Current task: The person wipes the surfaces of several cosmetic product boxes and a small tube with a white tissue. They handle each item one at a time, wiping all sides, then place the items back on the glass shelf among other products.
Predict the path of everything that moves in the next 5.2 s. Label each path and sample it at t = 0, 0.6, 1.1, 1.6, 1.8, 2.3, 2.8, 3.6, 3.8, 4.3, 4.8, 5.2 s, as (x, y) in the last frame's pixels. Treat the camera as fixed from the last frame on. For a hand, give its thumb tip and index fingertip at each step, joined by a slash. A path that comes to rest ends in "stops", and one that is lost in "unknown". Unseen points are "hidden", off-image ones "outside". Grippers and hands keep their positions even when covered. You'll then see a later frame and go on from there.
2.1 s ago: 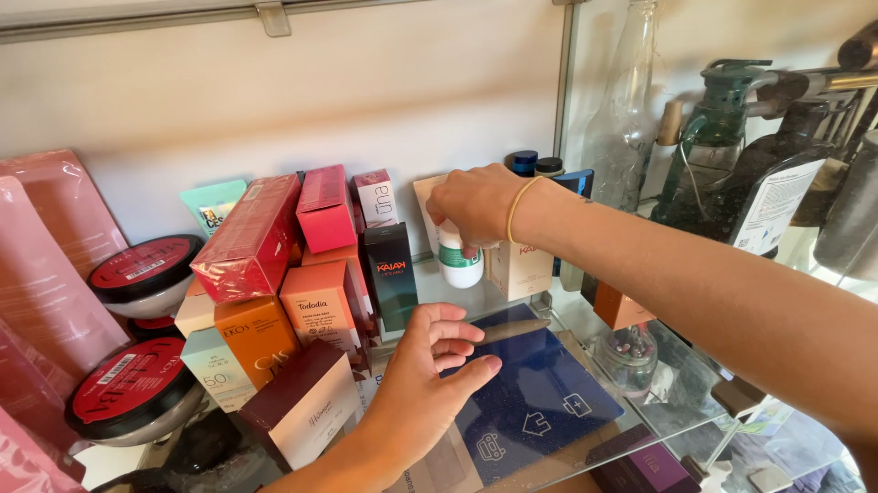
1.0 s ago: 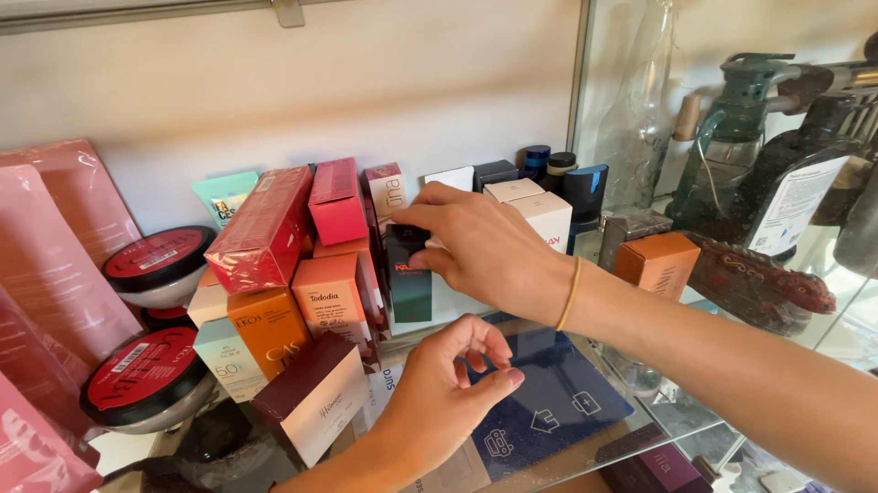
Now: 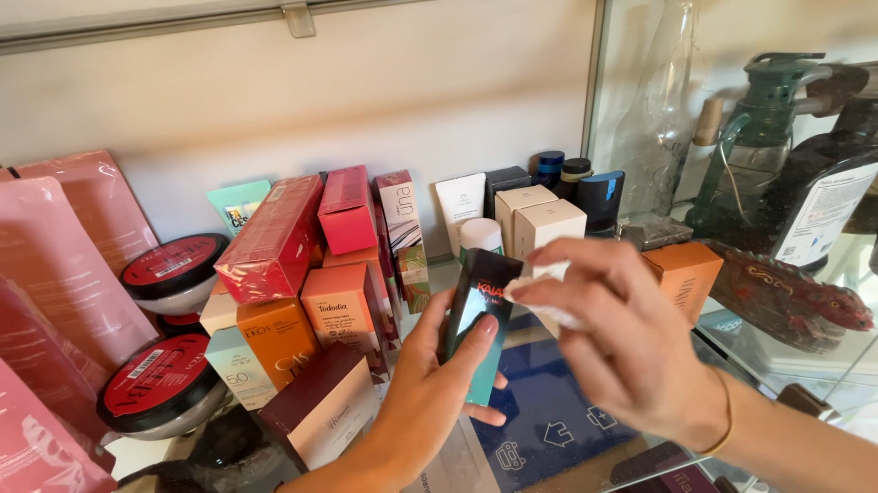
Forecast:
dark teal Kaiak box: (479, 323) (473, 304) (475, 332) (462, 298) (465, 301) (474, 327) (461, 292) (462, 312) (464, 294) (469, 321) (500, 332) (497, 329)
white tissue: (553, 307) (487, 396) (504, 291) (465, 366) (463, 376) (511, 290) (467, 390) (486, 286) (475, 338) (491, 302) (551, 301) (558, 282)
left hand: (493, 323)/(488, 290) (399, 282)/(447, 280) (439, 279)/(492, 321) (432, 278)/(443, 269) (430, 273)/(472, 282) (455, 280)/(506, 319) (426, 273)/(497, 306) (439, 278)/(503, 275) (439, 284)/(505, 293) (449, 289)/(508, 309) (482, 320)/(520, 304) (508, 361)/(503, 295)
right hand: (575, 301)/(525, 291) (498, 416)/(456, 401) (554, 313)/(494, 275) (511, 423)/(463, 396) (507, 439)/(465, 416) (549, 326)/(517, 274) (510, 437)/(460, 411) (490, 394)/(479, 281) (481, 420)/(458, 354) (497, 367)/(492, 295) (565, 310)/(541, 265) (563, 305)/(564, 246)

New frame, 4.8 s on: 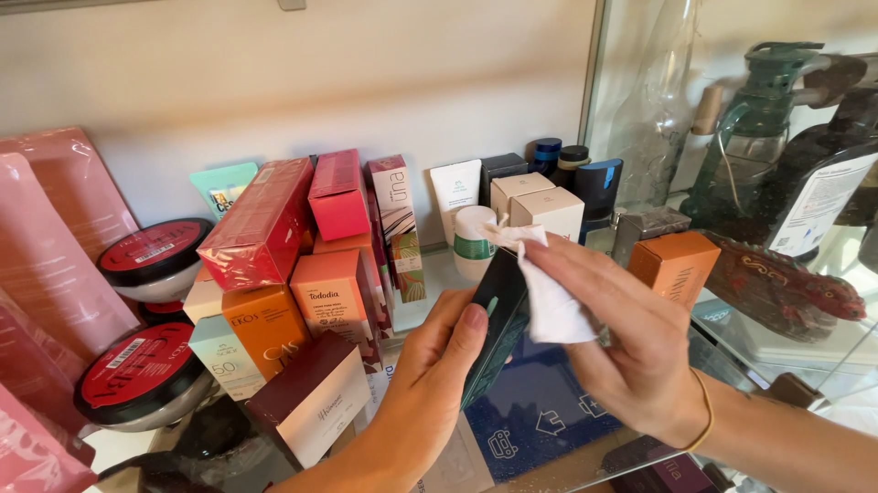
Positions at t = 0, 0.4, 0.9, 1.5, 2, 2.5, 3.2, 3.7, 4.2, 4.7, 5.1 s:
dark teal Kaiak box: (495, 322) (494, 319) (445, 305) (435, 297) (443, 297) (477, 311) (526, 311) (573, 255) (572, 257) (585, 248) (585, 248)
white tissue: (549, 290) (556, 272) (510, 332) (502, 414) (521, 362) (618, 308) (608, 289) (644, 252) (643, 259) (483, 305) (469, 308)
left hand: (479, 309)/(516, 294) (507, 351)/(499, 284) (420, 280)/(438, 254) (403, 268)/(453, 276) (428, 271)/(463, 271) (489, 312)/(472, 250) (521, 376)/(470, 278) (520, 370)/(468, 276) (524, 375)/(472, 280) (490, 316)/(465, 285) (430, 294)/(433, 277)
right hand: (563, 300)/(539, 254) (560, 295)/(563, 236) (542, 356)/(493, 310) outside/(502, 454) (530, 420)/(504, 398) (570, 303)/(530, 252) (540, 282)/(526, 269) (610, 214)/(610, 212) (594, 228)/(605, 209) (473, 285)/(457, 260) (480, 290)/(475, 249)

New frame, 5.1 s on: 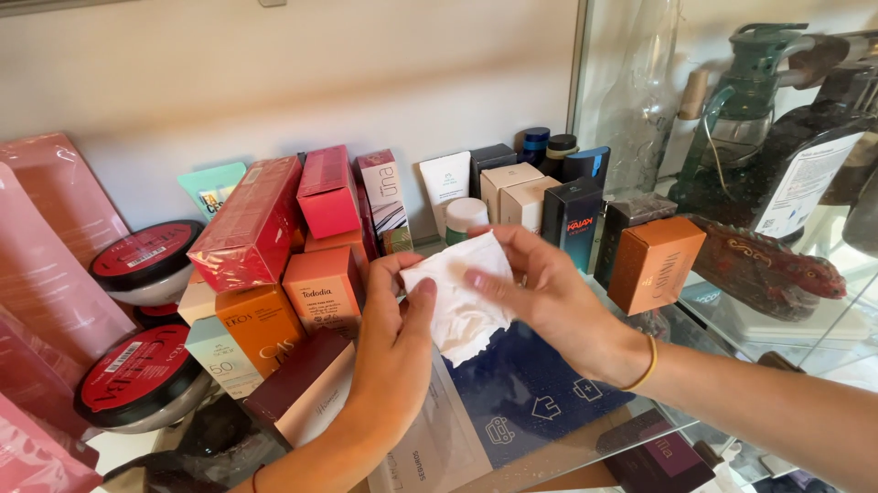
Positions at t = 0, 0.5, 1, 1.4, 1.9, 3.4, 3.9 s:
white tissue: (461, 296) (474, 289) (460, 291) (489, 301) (489, 314) hidden (428, 259)
small green patterned box: (398, 245) (398, 245) (398, 245) (398, 245) (398, 245) (401, 262) (400, 266)
left hand: (422, 283)/(425, 266) (465, 312)/(431, 271) (453, 302)/(436, 291) (494, 324)/(474, 286) (466, 339)/(474, 312) (509, 371)/(520, 370) (518, 380)/(524, 379)
right hand: (472, 278)/(466, 237) (502, 264)/(526, 196) (473, 300)/(476, 265) (485, 291)/(485, 267) (461, 346)/(459, 285) (402, 264)/(404, 227) (409, 282)/(419, 243)

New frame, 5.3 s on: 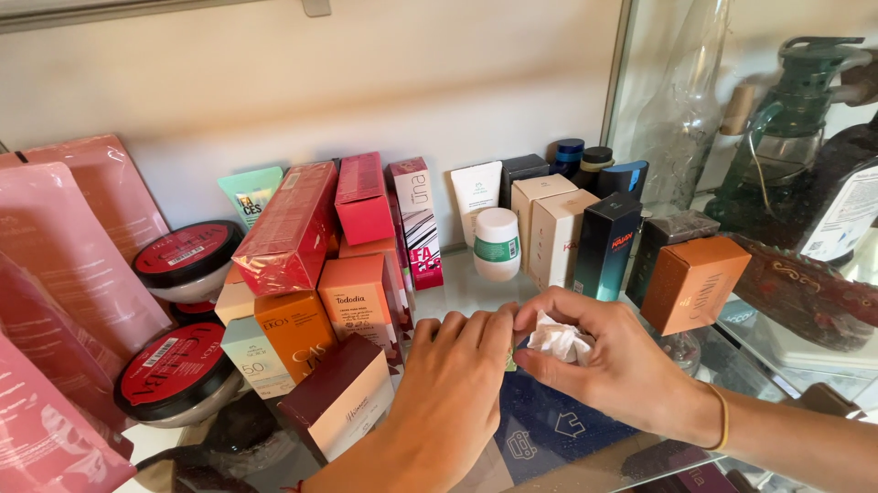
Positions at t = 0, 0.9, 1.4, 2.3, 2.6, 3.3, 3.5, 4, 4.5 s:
white tissue: (558, 340) (571, 335) (570, 325) (571, 328) (570, 323) (586, 325) (592, 319) stops
small green patterned box: (510, 356) (510, 332) (511, 329) (465, 321) (447, 318) (467, 318) hidden hidden hidden
small cream tube with red leaf pattern: hidden hidden hidden hidden (533, 319) (519, 302) (532, 294) (528, 319) (522, 312)
left hand: (482, 372)/(509, 309) (513, 352)/(508, 277) (513, 350)/(508, 312) (505, 324)/(508, 328) (517, 321)/(530, 310) (501, 315)/(526, 288) (488, 326)/(515, 285) (548, 374)/(507, 295) (524, 345)/(510, 306)
right hand: (519, 356)/(518, 335) (528, 338)/(518, 322) (558, 328)/(540, 342) (528, 333)/(515, 331) (530, 328)/(517, 335) (542, 303)/(529, 298) (561, 282)/(549, 282) (555, 304)/(542, 288) (584, 286)/(553, 278)

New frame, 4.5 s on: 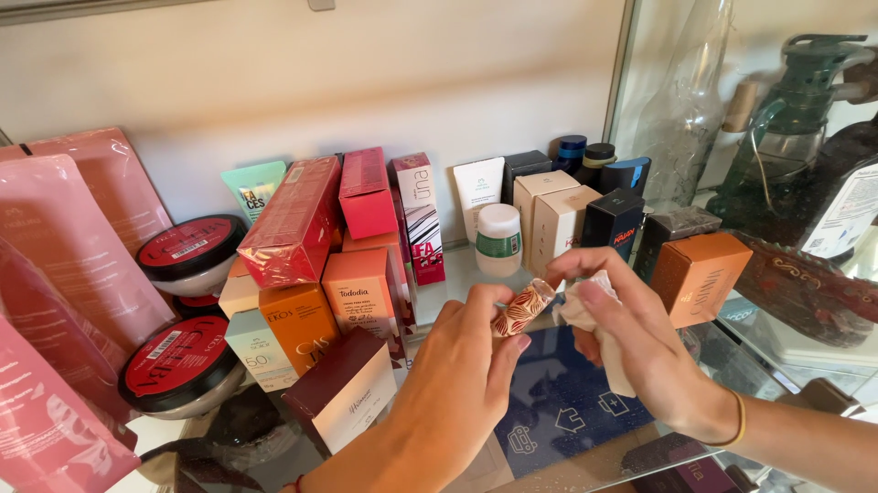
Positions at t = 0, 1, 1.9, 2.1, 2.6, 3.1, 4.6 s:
white tissue: (595, 315) (589, 325) (593, 317) (594, 316) (597, 306) (527, 347) (506, 310)
small cream tube with red leaf pattern: (523, 308) (541, 319) (525, 316) (524, 315) (512, 307) (544, 317) (529, 279)
left hand: (524, 341)/(511, 303) (531, 351)/(522, 333) (531, 342)/(518, 292) (530, 343)/(522, 299) (511, 317)/(516, 301) (529, 331)/(537, 312) (507, 310)/(531, 278)
right hand: (585, 282)/(554, 274) (545, 334)/(536, 304) (545, 320)/(546, 294) (546, 325)/(540, 292) (621, 287)/(552, 258) (548, 406)/(533, 400) (551, 376)/(504, 353)

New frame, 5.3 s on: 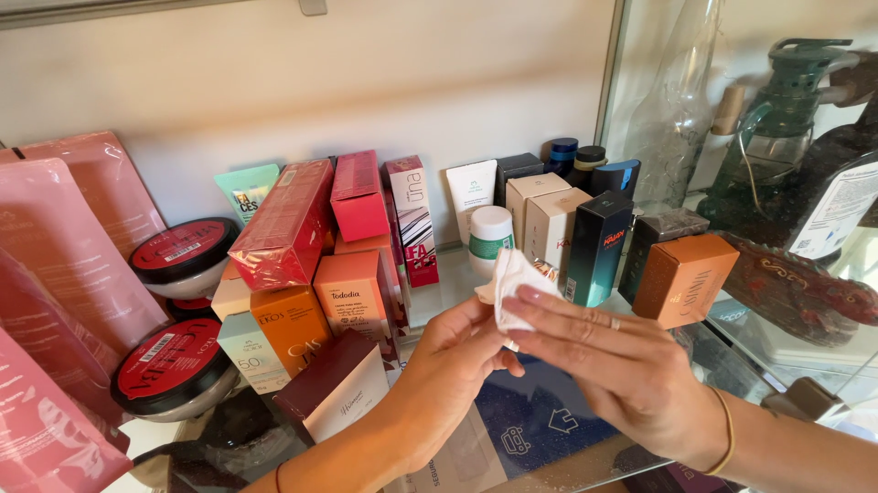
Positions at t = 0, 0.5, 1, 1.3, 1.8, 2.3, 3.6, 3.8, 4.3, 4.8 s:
white tissue: (517, 288) (538, 278) (536, 277) (518, 305) (521, 289) (526, 338) (596, 390) (599, 372) stops
small green patterned box: hidden hidden hidden hidden hidden (462, 351) (491, 339) (495, 338) (500, 343) (498, 325)
small cream tube with red leaf pattern: (540, 278) (530, 323) (528, 328) (525, 282) (535, 334) (533, 316) (521, 321) (530, 297) (535, 290) (541, 288)
left hand: (520, 322)/(540, 300) (540, 348)/(540, 302) (522, 321)/(537, 298) (519, 317)/(530, 279) (543, 340)/(535, 284) (538, 343)/(526, 309) (522, 344)/(516, 281) (524, 355)/(495, 266) (499, 368)/(488, 348) (499, 345)/(490, 321)
right hand: (557, 352)/(513, 332) (564, 315)/(557, 291) (582, 325)/(561, 321) (575, 362)/(531, 353) (560, 326)/(541, 300) (554, 315)/(519, 302) (542, 324)/(529, 298) (562, 297)/(554, 280) stops

